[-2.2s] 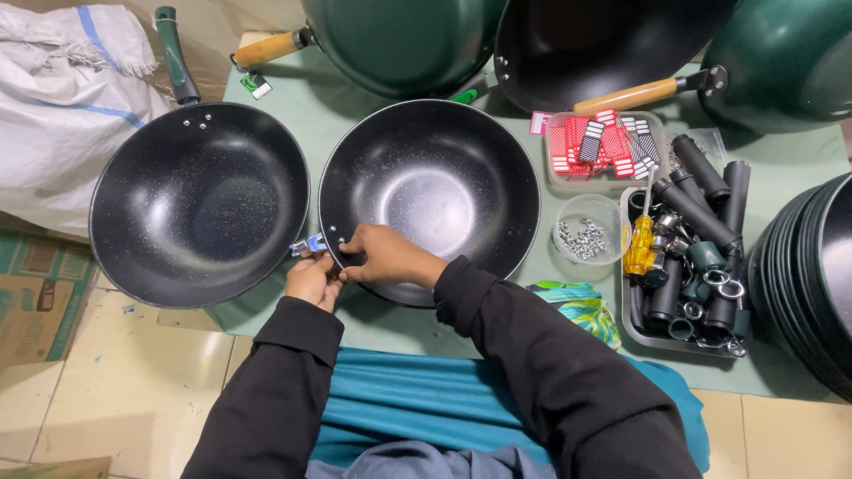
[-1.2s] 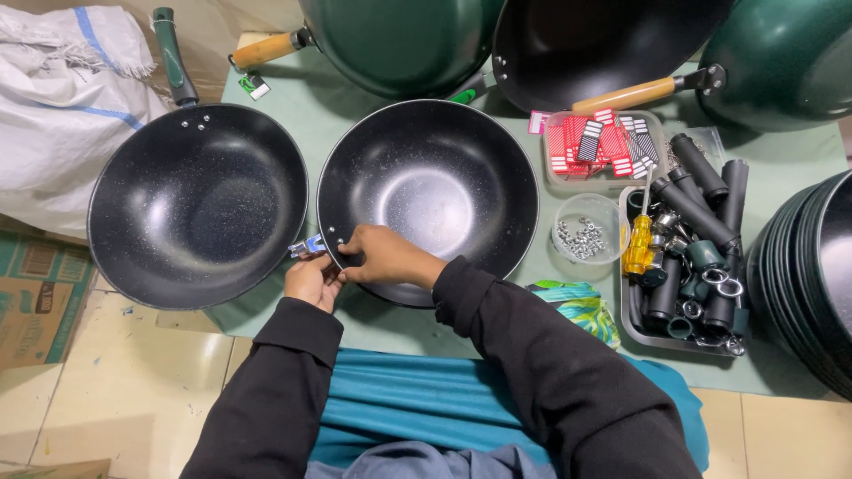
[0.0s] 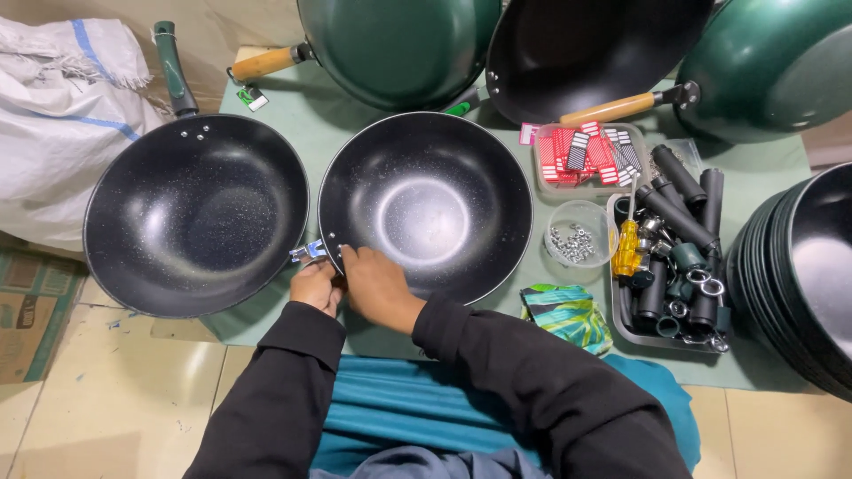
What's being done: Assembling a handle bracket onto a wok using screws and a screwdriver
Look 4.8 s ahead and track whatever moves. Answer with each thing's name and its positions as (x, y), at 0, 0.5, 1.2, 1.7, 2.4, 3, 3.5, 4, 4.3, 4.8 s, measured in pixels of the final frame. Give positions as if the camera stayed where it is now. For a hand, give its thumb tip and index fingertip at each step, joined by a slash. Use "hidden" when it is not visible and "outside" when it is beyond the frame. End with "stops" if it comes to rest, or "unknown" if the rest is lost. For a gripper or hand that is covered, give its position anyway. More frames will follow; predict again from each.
green wok with black interior and metal handle bracket: (425, 213) (426, 215) (427, 215) (428, 214) (433, 210) (432, 211) (432, 208) (417, 177) (478, 158) (483, 194)
left hand: (340, 262)/(337, 255) (343, 269)/(338, 264) (340, 260)/(341, 259) (343, 262)/(342, 258) (348, 254)/(345, 251) (351, 256)/(345, 257) (349, 244)/(344, 244) (422, 173)/(417, 177) (525, 144)/(527, 142) (576, 188)/(567, 181)
right hand: (357, 277)/(348, 250) (360, 280)/(347, 257) (359, 289)/(350, 259) (367, 288)/(352, 263) (378, 277)/(361, 259) (378, 284)/(358, 263) (377, 272)/(361, 250) (433, 207)/(424, 182) (540, 170)/(530, 157) (565, 217)/(554, 200)

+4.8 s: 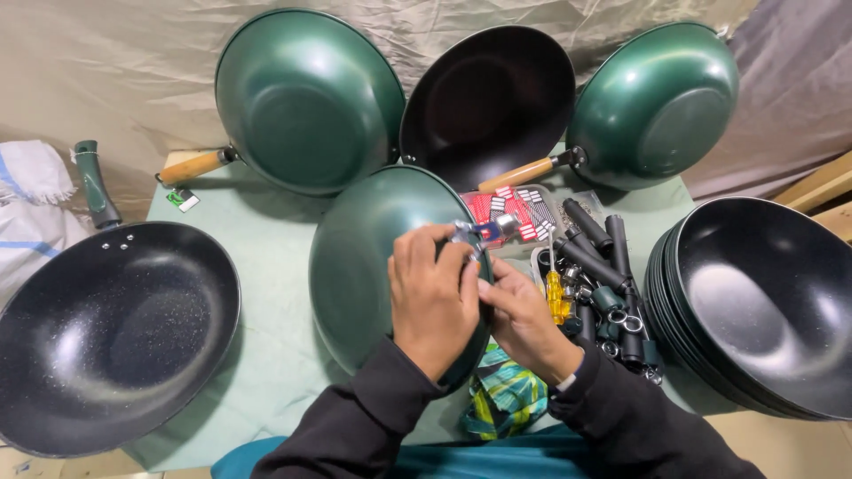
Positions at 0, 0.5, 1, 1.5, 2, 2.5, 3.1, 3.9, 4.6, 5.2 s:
green wok with black interior and metal handle bracket: (397, 274) (400, 288) (396, 288) (394, 290) (392, 294) (392, 294) (388, 293) (374, 280) (331, 294) (341, 321)
left hand: (474, 261)/(466, 256) (482, 290)/(480, 290) (482, 292)/(477, 289) (474, 291)/(475, 293) (470, 294)/(471, 287) (473, 292)/(471, 288) (466, 289)/(468, 292) (464, 287)/(461, 289) (425, 302)/(428, 278) (422, 327)/(428, 331)
right hand: (477, 285)/(467, 268) (484, 314)/(474, 290) (479, 312)/(472, 292) (473, 316)/(467, 297) (470, 315)/(467, 296) (471, 314)/(469, 294) (471, 319)/(467, 298) (465, 309)/(456, 290) (452, 315)/(439, 307) (455, 311)/(447, 310)

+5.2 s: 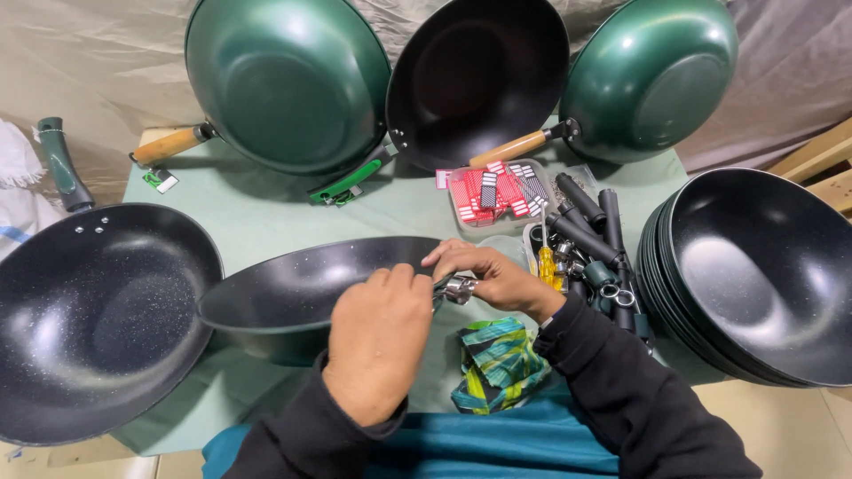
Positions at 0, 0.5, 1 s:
green wok with black interior and metal handle bracket: (326, 299) (362, 290) (348, 278)
left hand: (410, 304)/(416, 308) (463, 294)/(462, 286) (457, 284)/(452, 274)
right hand: (444, 288)/(436, 286) (470, 255)/(454, 238) (541, 243)/(543, 238)

